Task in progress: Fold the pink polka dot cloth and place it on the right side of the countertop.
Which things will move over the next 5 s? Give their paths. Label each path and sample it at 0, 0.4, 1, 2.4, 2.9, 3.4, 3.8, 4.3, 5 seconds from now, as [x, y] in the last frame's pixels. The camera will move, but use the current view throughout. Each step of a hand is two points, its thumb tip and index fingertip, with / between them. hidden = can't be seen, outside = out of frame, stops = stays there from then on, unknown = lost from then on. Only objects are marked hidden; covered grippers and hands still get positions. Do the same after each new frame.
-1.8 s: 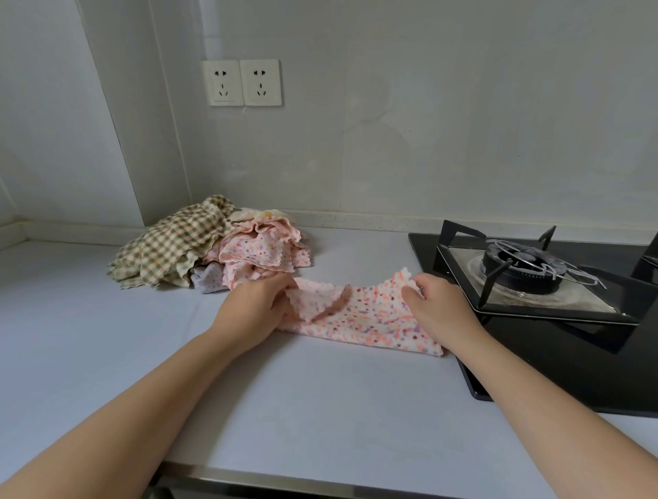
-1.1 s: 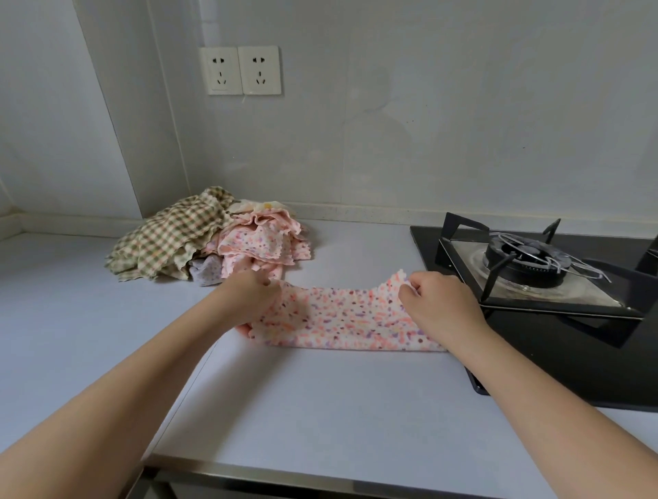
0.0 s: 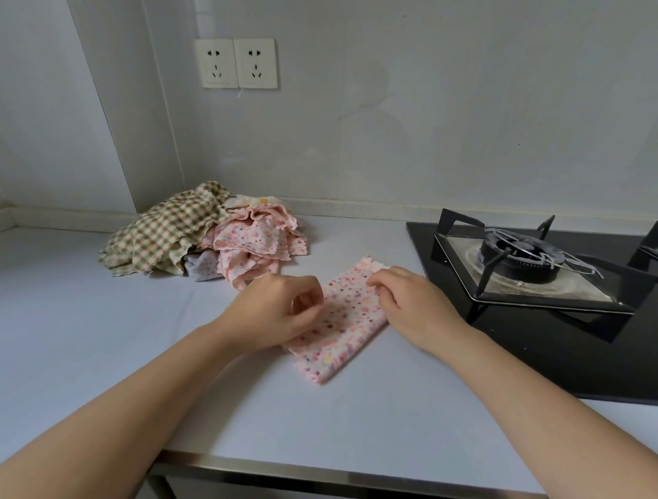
pink polka dot cloth: [341, 321] [345, 302] [344, 307] [338, 311] [340, 309] [337, 298] [336, 289] [354, 302] [333, 306]
left hand: [328, 308]/[321, 306] [331, 303]/[324, 312] [316, 315]/[325, 285] [308, 281]/[295, 293] [302, 301]/[299, 266] [344, 328]/[332, 308] [311, 271]/[308, 290] [346, 274]/[336, 261] [319, 251]/[328, 262]
right hand: [383, 286]/[367, 281] [368, 326]/[339, 287] [346, 341]/[329, 298] [371, 285]/[366, 285] [367, 289]/[374, 259] [388, 305]/[354, 266] [355, 309]/[352, 272] [365, 275]/[368, 273] [364, 277]/[362, 268]

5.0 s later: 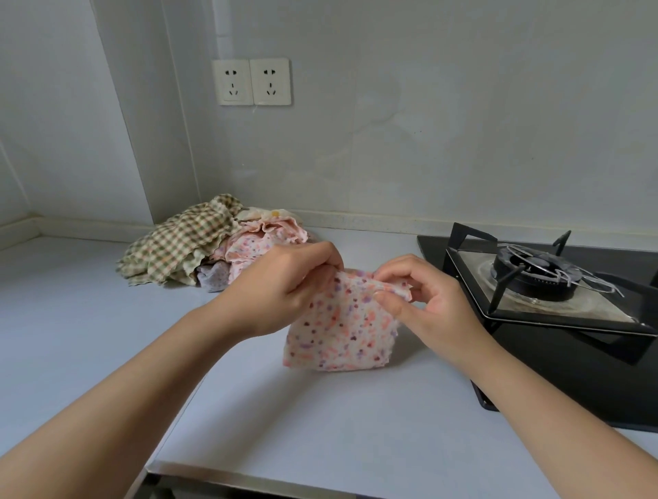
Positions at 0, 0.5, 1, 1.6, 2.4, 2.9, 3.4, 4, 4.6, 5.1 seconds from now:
pink polka dot cloth: [342, 322] [359, 327] [358, 306] [352, 309] outside outside outside outside outside outside
left hand: [329, 266]/[338, 277] [338, 270]/[338, 282] [331, 269]/[326, 254] [328, 274]/[328, 284] outside outside outside outside outside outside
right hand: [374, 293]/[372, 284] [386, 285]/[388, 289] [387, 280]/[376, 274] [382, 286]/[370, 281] outside outside outside outside outside outside

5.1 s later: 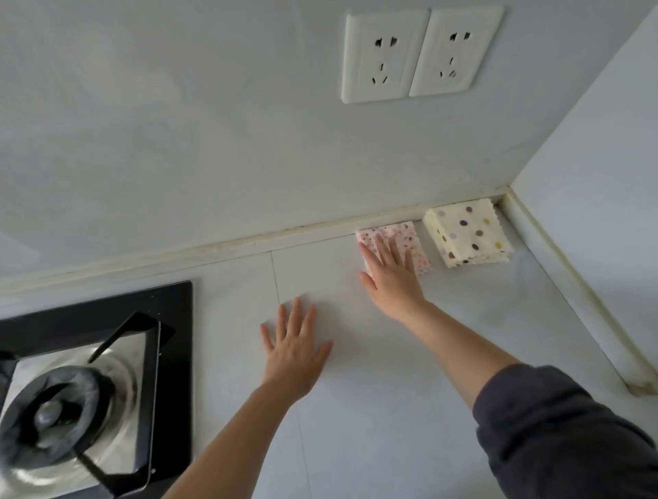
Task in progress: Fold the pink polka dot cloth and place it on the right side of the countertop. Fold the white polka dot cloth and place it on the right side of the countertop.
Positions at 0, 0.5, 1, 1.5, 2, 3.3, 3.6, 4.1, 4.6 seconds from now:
pink polka dot cloth: [393, 248] [381, 261] [381, 261] hidden hidden hidden hidden hidden hidden
left hand: [328, 335]/[309, 300] outside outside outside outside outside outside outside outside
right hand: [363, 269]/[362, 240] outside/[152, 446] outside outside outside outside outside outside outside

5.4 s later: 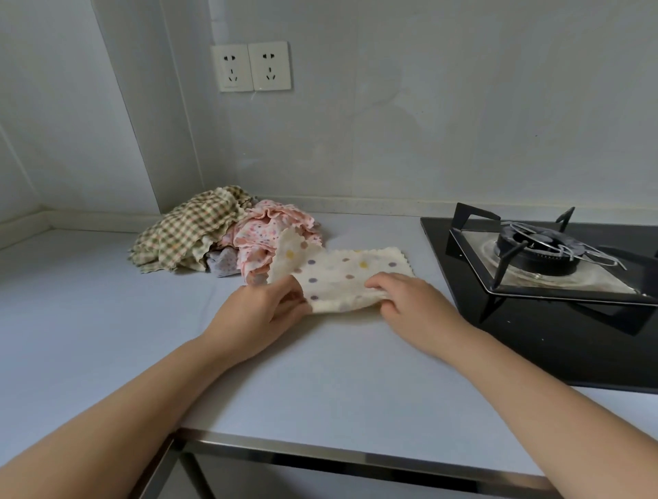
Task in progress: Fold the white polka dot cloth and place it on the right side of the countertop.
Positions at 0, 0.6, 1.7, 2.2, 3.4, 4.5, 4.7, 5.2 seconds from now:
white polka dot cloth: [339, 278] [348, 278] [342, 308] [340, 308] [342, 319] [350, 277] [351, 299] [342, 316]
left hand: [307, 305]/[298, 297] [263, 259]/[255, 276] [265, 273]/[256, 261] [307, 294]/[304, 296] [276, 297]/[268, 290] [250, 234]/[255, 209] [257, 258]/[268, 246] [335, 329]/[329, 288]
right hand: [386, 301]/[362, 282] [413, 262]/[408, 265] [410, 278]/[415, 274] [379, 290]/[376, 283] [394, 287]/[401, 290] [425, 240]/[431, 229] [413, 262]/[411, 247] [347, 321]/[345, 286]

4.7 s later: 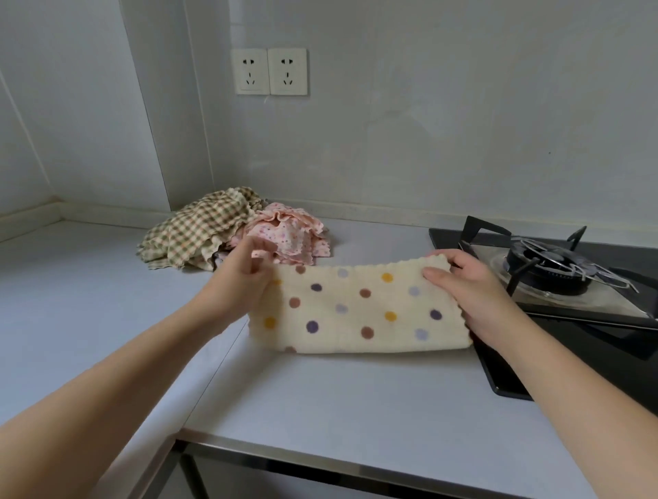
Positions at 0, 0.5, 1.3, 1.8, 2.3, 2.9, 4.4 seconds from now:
white polka dot cloth: [358, 308] [346, 324] [346, 316] [350, 314] [359, 309] [348, 310] [348, 305]
left hand: [267, 261]/[279, 250] [341, 338]/[337, 295] [323, 327]/[298, 332] [313, 337]/[311, 329] [314, 320]/[332, 302] [314, 315]/[330, 297] [321, 314]/[328, 307]
right hand: [424, 274]/[422, 258] [354, 330]/[353, 294] [378, 308]/[354, 301] [378, 306]/[360, 293] [360, 325]/[334, 306] [374, 287]/[350, 287] [380, 325]/[358, 280]

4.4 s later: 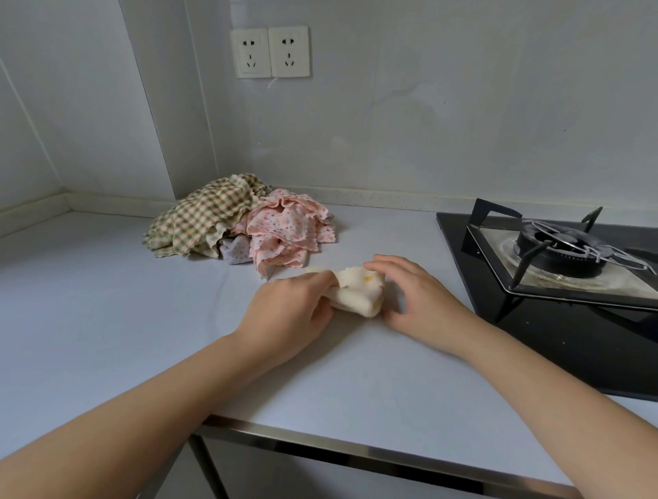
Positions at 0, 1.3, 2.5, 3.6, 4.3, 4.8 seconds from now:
white polka dot cloth: [352, 289] [376, 307] outside outside outside outside
left hand: [325, 299]/[332, 291] [340, 289]/[343, 287] outside outside outside outside
right hand: [385, 309]/[362, 265] [399, 252]/[393, 265] outside outside outside outside

